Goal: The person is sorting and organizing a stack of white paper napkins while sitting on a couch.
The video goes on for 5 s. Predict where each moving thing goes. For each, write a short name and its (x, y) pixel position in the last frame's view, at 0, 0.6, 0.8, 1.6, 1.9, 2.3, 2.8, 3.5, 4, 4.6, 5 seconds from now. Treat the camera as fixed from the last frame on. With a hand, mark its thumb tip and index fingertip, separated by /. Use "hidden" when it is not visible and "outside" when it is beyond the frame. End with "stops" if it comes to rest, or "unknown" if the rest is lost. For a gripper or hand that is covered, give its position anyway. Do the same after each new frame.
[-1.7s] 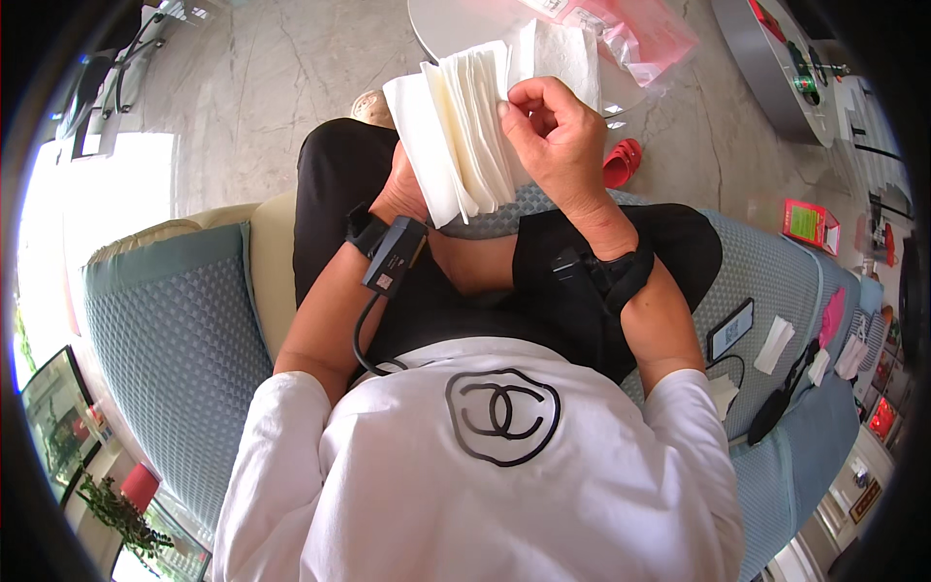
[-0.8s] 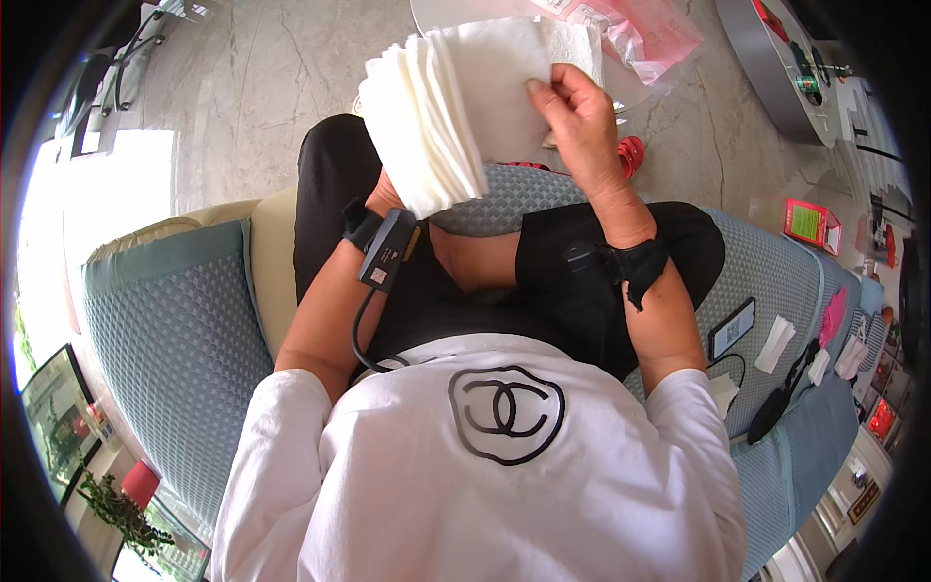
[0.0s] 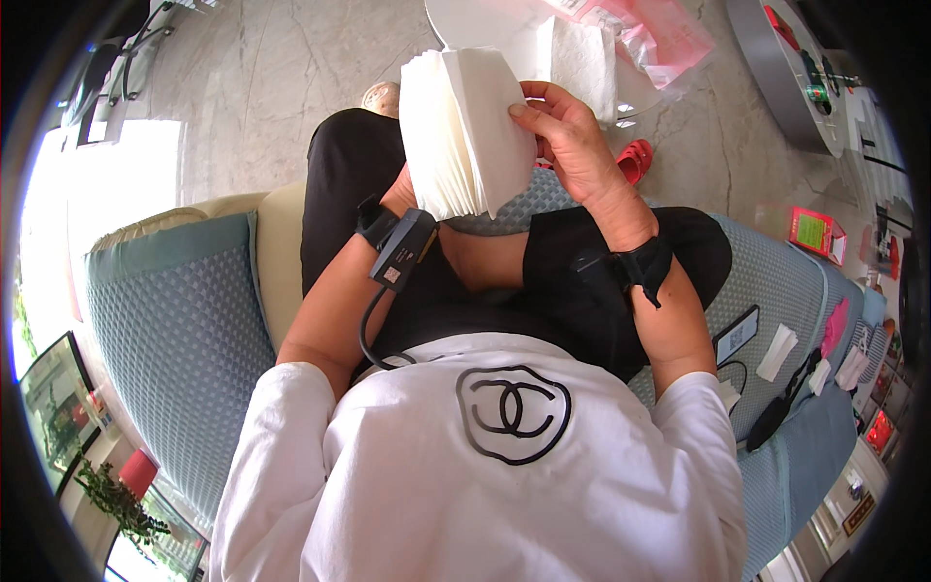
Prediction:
thick stack of white paper napkins: (460, 131) (456, 135) (450, 134) (475, 136) (477, 135) (475, 123) (474, 119) (498, 148) (507, 150) (504, 154) (478, 123)
left hand: (451, 113)/(485, 110) (464, 123)/(503, 112) (469, 113)/(496, 109) (465, 97)/(495, 103) (466, 102)/(491, 102) (446, 91)/(467, 85) (437, 88)/(456, 84) (462, 99)/(510, 110) (473, 98)/(530, 112) (482, 99)/(525, 108) (447, 84)/(485, 85)
right hand: (517, 103)/(508, 89) (497, 116)/(515, 85) (498, 108)/(511, 95) (524, 91)/(522, 94) (519, 92)/(518, 95) (495, 109)/(505, 98) (477, 131)/(503, 99) (567, 72)/(525, 44) (582, 68)/(512, 64) (568, 76)/(509, 58) (589, 60)/(539, 40)

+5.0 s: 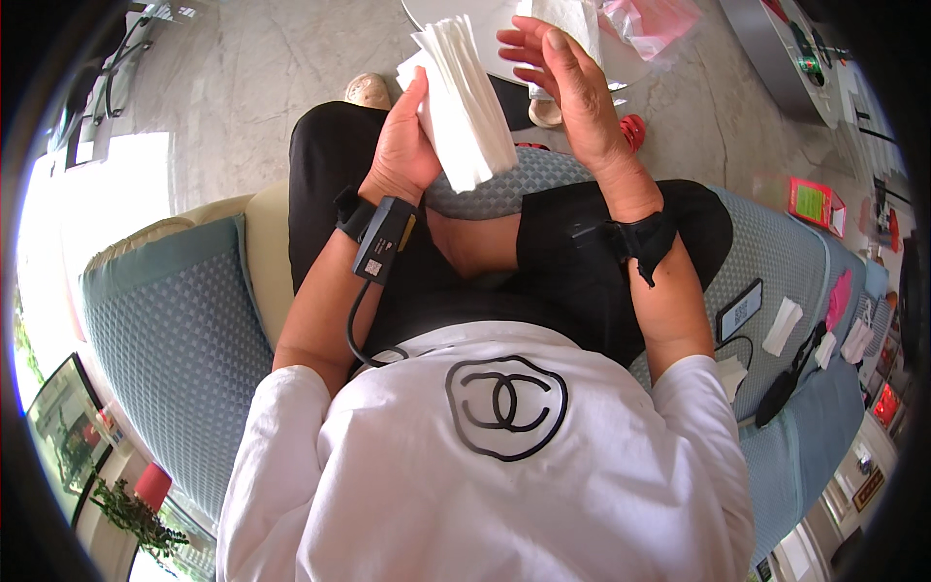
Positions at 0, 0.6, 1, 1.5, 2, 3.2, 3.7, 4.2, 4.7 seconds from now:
thick stack of white paper napkins: (461, 105) (438, 87) (439, 81) (419, 85) (424, 86) (426, 83) (425, 83) (420, 81) (423, 90)
left hand: (426, 67)/(466, 66) (381, 67)/(414, 54) (397, 63)/(436, 51) (415, 65)/(452, 54) (408, 66)/(459, 60) (400, 66)/(438, 52) (396, 64)/(436, 51) (393, 65)/(412, 55) (388, 73)/(394, 68)
right hand: (569, 31)/(517, 15) (471, 106)/(479, 70) (456, 120)/(475, 64) (460, 149)/(460, 78) (458, 140)/(461, 75) (454, 146)/(457, 91) (451, 150)/(462, 84) (456, 125)/(477, 90) (511, 66)/(524, 66)

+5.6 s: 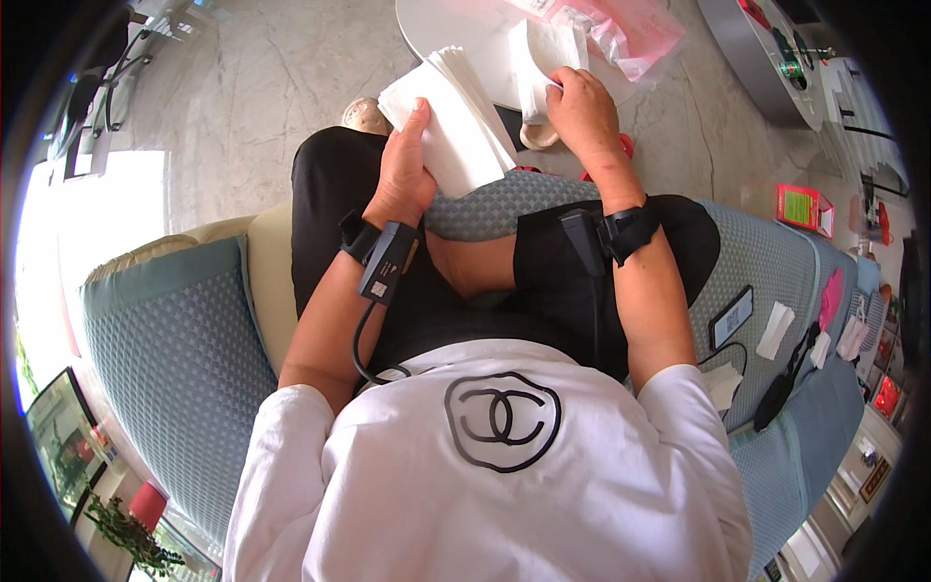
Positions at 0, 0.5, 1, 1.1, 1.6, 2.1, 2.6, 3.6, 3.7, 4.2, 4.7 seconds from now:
thick stack of white paper napkins: (451, 122) (456, 115) (447, 106) (442, 104) (439, 118) (434, 135) (466, 145) (475, 138) (477, 141) (480, 100) (456, 49)
thin bunch of white paper napkins: (544, 57) (566, 38) (501, 88) (500, 82) (497, 77) (504, 85) (535, 59) (566, 59) (574, 65) (556, 57) (559, 44)
left hand: (423, 95)/(435, 96) (419, 93)/(443, 83) (409, 87)/(446, 74) (399, 86)/(440, 70) (406, 100)/(453, 85) (402, 111)/(442, 94) (427, 119)/(459, 99) (435, 102)/(470, 97) (435, 109)/(474, 97) (455, 69)/(471, 69) (425, 25)/(443, 24)
right hand: (550, 81)/(554, 74) (587, 61)/(592, 53) (507, 102)/(505, 87) (511, 103)/(509, 88) (523, 107)/(516, 90) (490, 132)/(498, 93) (547, 76)/(550, 62) (608, 62)/(593, 42) (621, 64)/(605, 41) (580, 59)/(590, 50) (588, 47)/(582, 46)

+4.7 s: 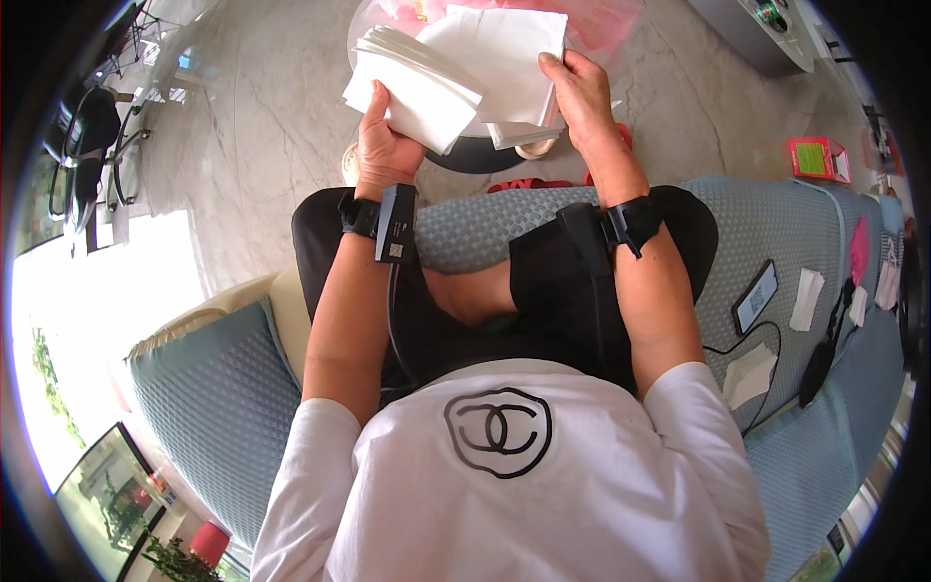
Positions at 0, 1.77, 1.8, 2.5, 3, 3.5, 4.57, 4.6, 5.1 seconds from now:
thick stack of white paper napkins: (415, 90) (373, 130) (370, 132) (409, 140) (408, 139) (405, 138) (413, 136) (414, 136) (425, 143)
thin bunch of white paper napkins: (505, 63) (524, 56) (523, 57) (455, 110) (451, 116) hidden hidden hidden hidden
left hand: (377, 76)/(397, 69) (342, 108)/(352, 109) (341, 111)/(350, 112) (371, 128)/(404, 106) (378, 125)/(406, 105) (372, 125)/(398, 108) (379, 122)/(408, 102) (379, 122)/(408, 101) (381, 127)/(419, 110)
right hand: (540, 53)/(536, 53) (529, 56)/(537, 36) (526, 57)/(533, 37) (462, 135)/(448, 96) (451, 143)/(441, 104) (444, 139)/(438, 116) (438, 140)/(436, 123) (436, 143)/(436, 122) (425, 166)/(440, 112)

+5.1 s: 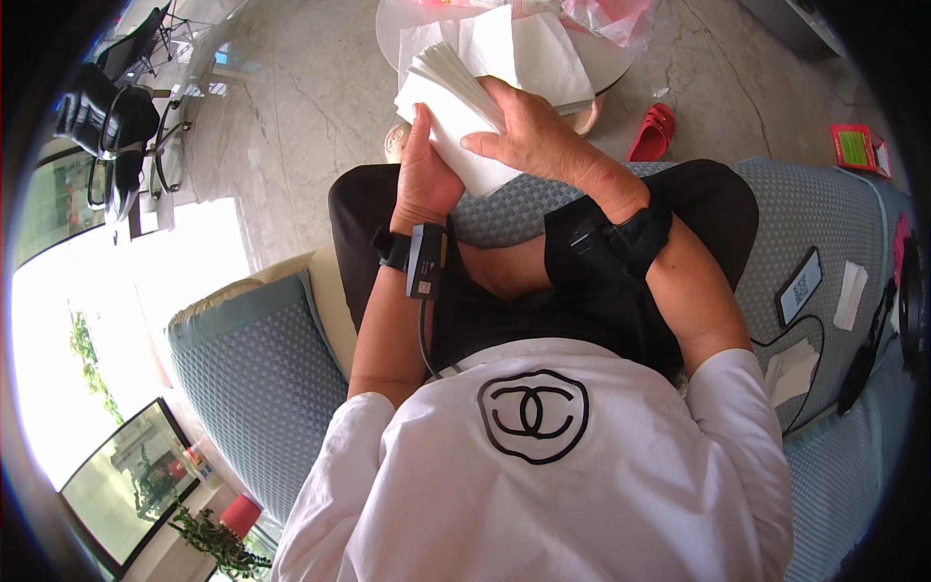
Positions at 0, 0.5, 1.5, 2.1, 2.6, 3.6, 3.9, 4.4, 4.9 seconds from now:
thick stack of white paper napkins: (455, 116) (442, 122) hidden (439, 129) (441, 123) (443, 127) (445, 123) (430, 128) (431, 125)
loose white paper napkin: (470, 41) (470, 41) (466, 59) (517, 51) (510, 57) (446, 98) (431, 104) (427, 130) hidden
left hand: (412, 102)/(450, 86) (394, 111)/(421, 97) unknown
right hand: (454, 136)/(469, 86) (508, 73)/(534, 57) (513, 59)/(519, 57) (565, 31)/(565, 23) (557, 49)/(576, 41) (497, 101)/(491, 80) (478, 115)/(467, 97) (461, 128)/(458, 110) (461, 118)/(460, 111)

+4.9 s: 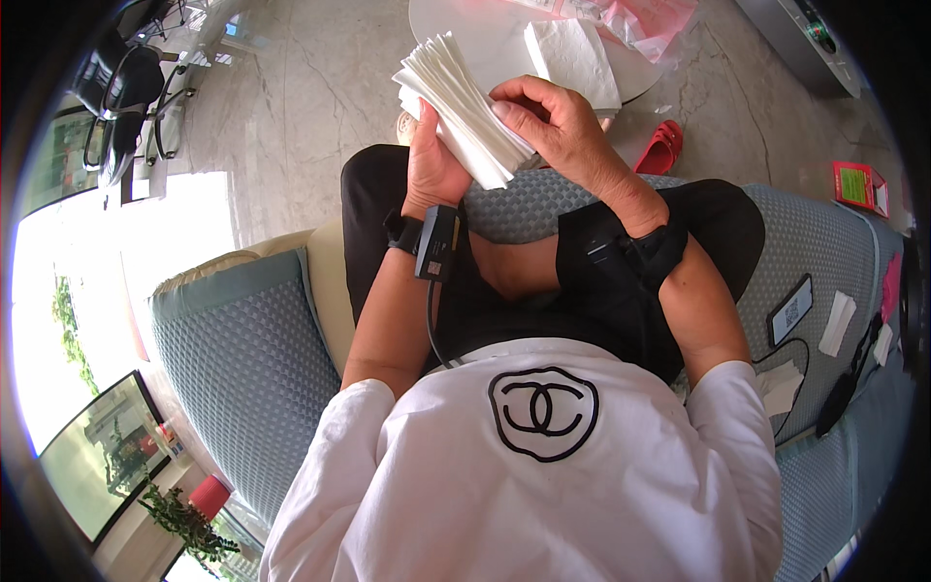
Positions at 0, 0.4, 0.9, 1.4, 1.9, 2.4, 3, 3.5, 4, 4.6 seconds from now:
thick stack of white paper napkins: (461, 111) (471, 111) (467, 82) (482, 55) (485, 59) (470, 58) (463, 93) (470, 118) stops
left hand: (420, 94)/(455, 79) (434, 93)/(468, 82) (454, 77)/(462, 67) (485, 87)/(471, 55) (488, 95)/(470, 55) (472, 76)/(461, 54) (441, 89)/(455, 75) (457, 108)/(471, 94) stops
right hand: (497, 107)/(494, 100) (486, 120)/(491, 92) (512, 104)/(518, 87) (522, 69)/(524, 49) (521, 71)/(527, 48) (509, 73)/(515, 58) (492, 103)/(494, 61) (500, 108)/(496, 61) (506, 104)/(500, 56) (524, 92)/(506, 51)

